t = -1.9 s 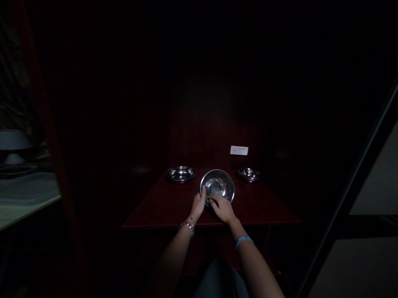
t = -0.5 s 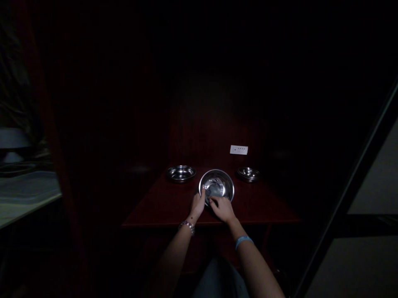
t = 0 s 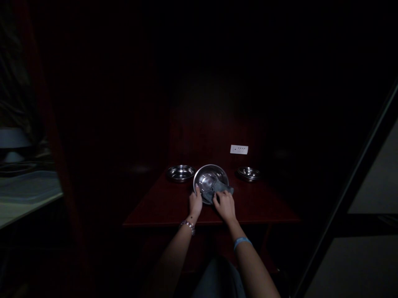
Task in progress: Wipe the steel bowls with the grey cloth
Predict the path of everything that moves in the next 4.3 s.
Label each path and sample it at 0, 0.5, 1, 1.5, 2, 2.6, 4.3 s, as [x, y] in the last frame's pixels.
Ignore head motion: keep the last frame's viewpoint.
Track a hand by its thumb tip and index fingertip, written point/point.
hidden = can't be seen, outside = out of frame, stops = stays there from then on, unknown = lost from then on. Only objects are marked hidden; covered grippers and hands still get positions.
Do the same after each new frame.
steel bowl: [211, 184] [208, 183] [212, 185] [213, 185] [216, 186] [224, 181] [215, 184]
grey cloth: [218, 190] [220, 188] [231, 193] [229, 195] [229, 193] [234, 194] hidden
left hand: [197, 186]/[204, 192] [196, 186]/[200, 188] [199, 186]/[204, 187] [199, 185]/[205, 187] [206, 187]/[207, 186] [216, 205]/[219, 193] [205, 184]/[211, 183]
right hand: [216, 195]/[215, 197] [223, 196]/[223, 189] [231, 192]/[229, 191] [233, 189]/[225, 192] [230, 191]/[228, 192] [235, 192]/[234, 192] unknown

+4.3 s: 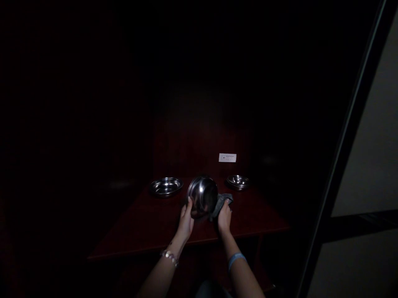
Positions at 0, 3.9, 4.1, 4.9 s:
steel bowl: [203, 197] hidden [200, 213] [200, 212]
grey cloth: hidden [197, 215] [189, 213] [183, 208]

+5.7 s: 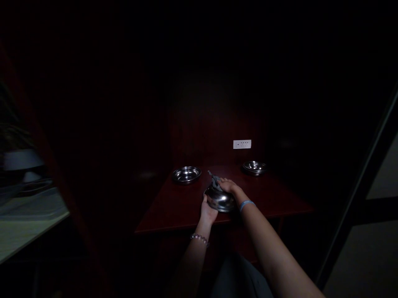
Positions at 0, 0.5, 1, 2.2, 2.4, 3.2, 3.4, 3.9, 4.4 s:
steel bowl: [220, 198] [220, 197] [219, 196] [219, 197] [219, 195] [217, 193] [217, 193] [222, 192] [246, 176]
grey cloth: [215, 182] [228, 180] [240, 177] [226, 197] [232, 196] [222, 202] [225, 201] [237, 198] [246, 191]
left hand: [207, 194]/[213, 188] [206, 194]/[212, 187] [205, 194]/[209, 188] [206, 194]/[212, 188] [206, 193]/[211, 186] [208, 191]/[218, 187] [210, 190]/[220, 187] [216, 189]/[222, 186] [217, 188]/[218, 189]

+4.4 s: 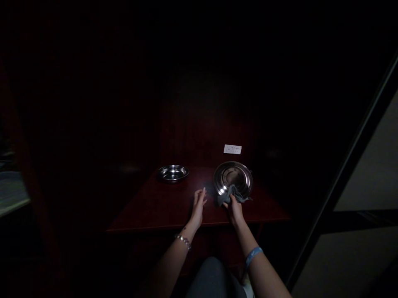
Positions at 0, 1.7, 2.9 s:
steel bowl: [233, 181] [203, 181] [202, 180]
grey cloth: [231, 195] [208, 195] [208, 196]
right hand: [230, 193]/[229, 190] [207, 189]/[209, 187] [210, 190]/[207, 191]

